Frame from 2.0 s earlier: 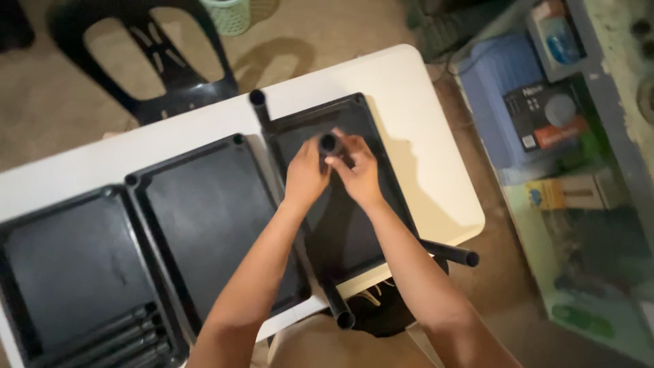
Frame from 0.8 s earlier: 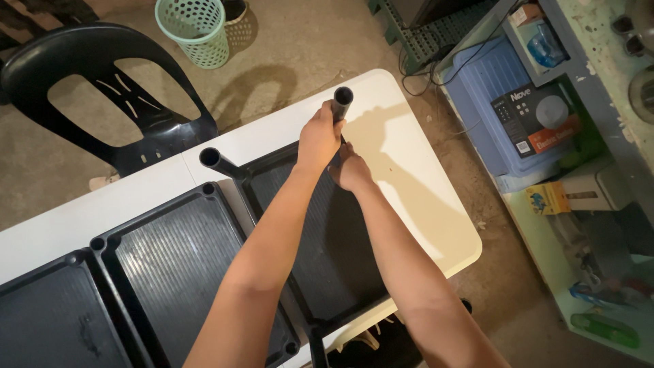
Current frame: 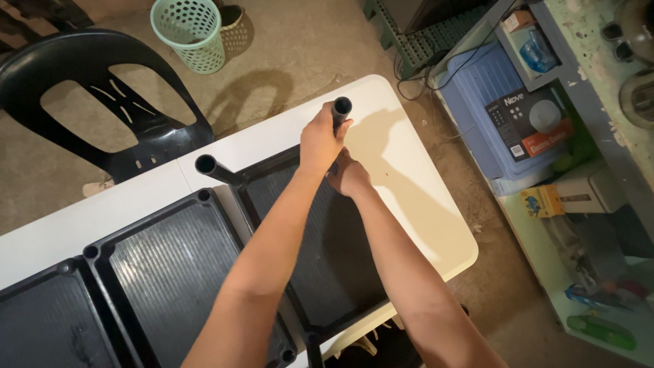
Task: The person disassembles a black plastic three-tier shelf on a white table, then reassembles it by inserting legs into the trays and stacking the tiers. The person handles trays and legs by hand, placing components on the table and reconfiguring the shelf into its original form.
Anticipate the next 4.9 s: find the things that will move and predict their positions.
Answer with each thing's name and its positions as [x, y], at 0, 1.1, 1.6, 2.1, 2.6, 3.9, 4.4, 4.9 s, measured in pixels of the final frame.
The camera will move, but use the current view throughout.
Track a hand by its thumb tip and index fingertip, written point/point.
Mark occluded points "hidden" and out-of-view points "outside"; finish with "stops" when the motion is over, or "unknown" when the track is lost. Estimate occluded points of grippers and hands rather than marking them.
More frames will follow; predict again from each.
black plastic tray: [174, 281] [174, 281] [174, 281] [174, 281] [174, 281] [140, 271] [340, 223] [381, 178]
black plastic tube leg: [338, 123] [326, 110] stops
left hand: [352, 121]/[336, 105] [326, 208]/[317, 189] outside outside outside outside outside/[245, 365] outside/[292, 330]
right hand: [327, 174]/[337, 144] [346, 175]/[341, 163] outside outside outside outside/[247, 364] [520, 348]/[493, 294] [602, 270]/[559, 226]

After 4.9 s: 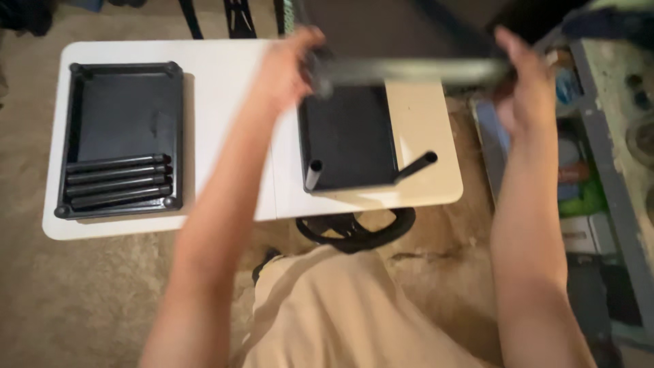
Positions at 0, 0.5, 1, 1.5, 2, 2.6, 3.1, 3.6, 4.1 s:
black plastic tray: [347, 135] [347, 135] [347, 135] [347, 135] [347, 135] [347, 135] [334, 136] [324, 137] [266, 129]
black plastic tray: [404, 31] [393, 9] [377, 40] [376, 77] [369, 89] [373, 92] [347, 94] [313, 66] [277, 69]
black plastic tube leg: [379, 39] [379, 39] hidden hidden hidden hidden hidden [397, 113] hidden
left hand: [312, 30]/[325, 35] outside [297, 43]/[304, 51] [315, 105]/[313, 90] [314, 126]/[307, 105] [320, 139]/[303, 124] [265, 110]/[220, 89] [263, 87]/[242, 49] [394, 105]/[376, 74]
right hand: [518, 48]/[503, 33] [524, 8]/[504, 5] [486, 53]/[471, 49] [460, 118]/[460, 95] [443, 138]/[444, 117] [438, 143]/[441, 123] [352, 194]/[348, 176] [409, 117]/[431, 89] [358, 148]/[364, 127]

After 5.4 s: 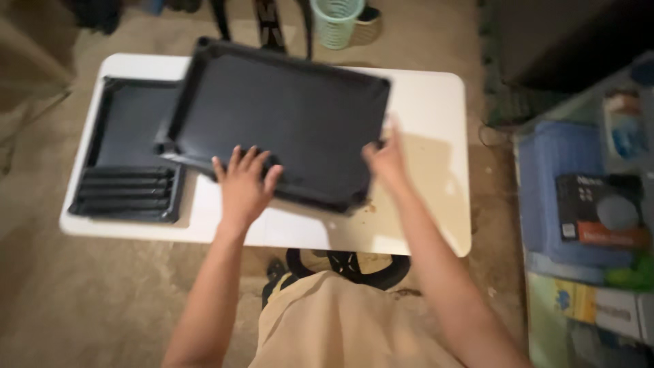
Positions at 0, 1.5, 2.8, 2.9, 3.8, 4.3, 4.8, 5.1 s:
black plastic tray: [281, 123] [319, 108] stops
black plastic tray: [131, 145] [137, 145] [124, 134] [126, 132] [169, 159] [174, 155] stops
black plastic tube leg: [127, 173] [127, 173] [101, 162] [93, 160] [58, 140] [17, 177] [36, 120] [132, 54]
black plastic tube leg: [125, 183] [125, 183] [125, 183] [125, 183] [125, 183] [125, 183] [135, 121] [178, 81]
left hand: [278, 170]/[265, 153] [96, 183]/[78, 178] [93, 172]/[92, 156] [88, 168]/[85, 149] [40, 130]/[64, 114] [42, 171]/[51, 162] [40, 131]/[56, 122] [129, 86]/[126, 57]
right hand: [366, 148]/[395, 114] [166, 169]/[183, 156] [161, 173]/[177, 166] [163, 174]/[179, 168] [188, 191]/[203, 185] [152, 186]/[152, 164] [148, 153]/[167, 140] [194, 101]/[204, 108]

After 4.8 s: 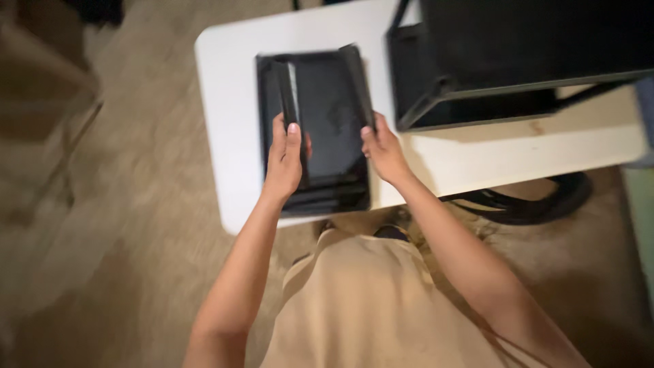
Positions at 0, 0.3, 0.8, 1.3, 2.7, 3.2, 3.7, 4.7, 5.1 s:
black plastic tube leg: [289, 114] [407, 7] outside outside outside outside stops
black plastic tube leg: [361, 94] [497, 18] outside outside outside outside outside outside outside
left hand: [298, 125]/[297, 113] [415, 44]/[400, 10] outside outside outside outside outside outside outside
right hand: [363, 129]/[370, 112] [481, 46]/[465, 55] outside outside [547, 11]/outside outside outside outside outside

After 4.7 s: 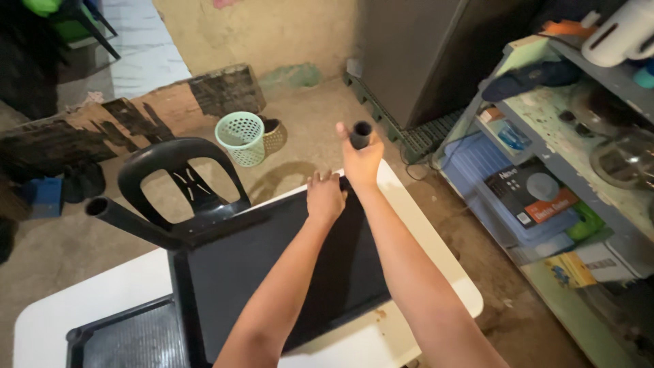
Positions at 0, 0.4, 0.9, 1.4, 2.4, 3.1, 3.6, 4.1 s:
black plastic tube leg: outside outside outside outside outside [169, 352] [211, 319] [214, 323]
left hand: [346, 191]/[338, 174] [339, 191]/[337, 182] [326, 223]/[323, 199] outside outside outside [158, 362]/outside outside
right hand: [337, 125]/[350, 136] [343, 126]/[349, 139] [342, 159]/[381, 146] outside outside outside/[200, 356] [209, 334]/[217, 286] [209, 345]/[218, 295]

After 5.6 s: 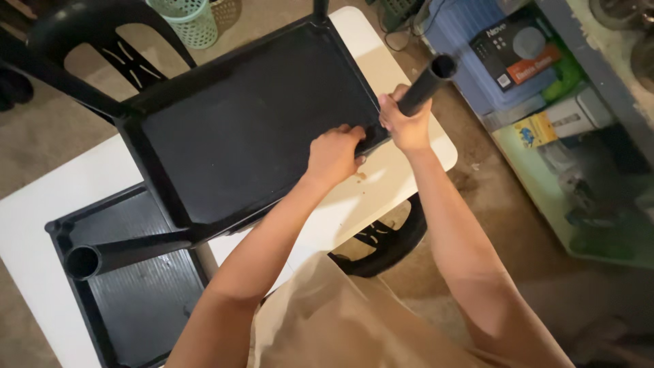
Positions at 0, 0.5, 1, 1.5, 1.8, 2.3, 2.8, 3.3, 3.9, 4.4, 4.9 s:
black plastic tray: [255, 128] [255, 128] [255, 128] [255, 128] [255, 128] [255, 128] [258, 139] [238, 155] [207, 196] stops
black plastic tray: [128, 286] [128, 286] [128, 286] [128, 286] [128, 286] [128, 286] [128, 286] [128, 286] [128, 286] [116, 276] outside
black plastic tube leg: [56, 77] [56, 77] [56, 77] [49, 62] [91, 64] [95, 86] [81, 142] stops
black plastic tube leg: [419, 92] [399, 100] stops
left hand: [363, 159]/[362, 136] [351, 175]/[353, 138] [15, 240]/outside [38, 69]/outside [34, 26]/[41, 54] [101, 86]/[49, 70] [190, 202]/[168, 185] [179, 230]/[178, 215] [155, 249]/[159, 233] [153, 348]/[138, 356] outside
right hand: [382, 97]/[397, 106] [386, 113]/[414, 94] [97, 190]/[97, 191] [71, 75]/[55, 56] [104, 80]/[103, 67] [145, 127]/[138, 99] [263, 221]/[259, 209] [256, 236]/[253, 227] [214, 291]/[207, 295] [178, 295]/[185, 277] outside/[59, 333]

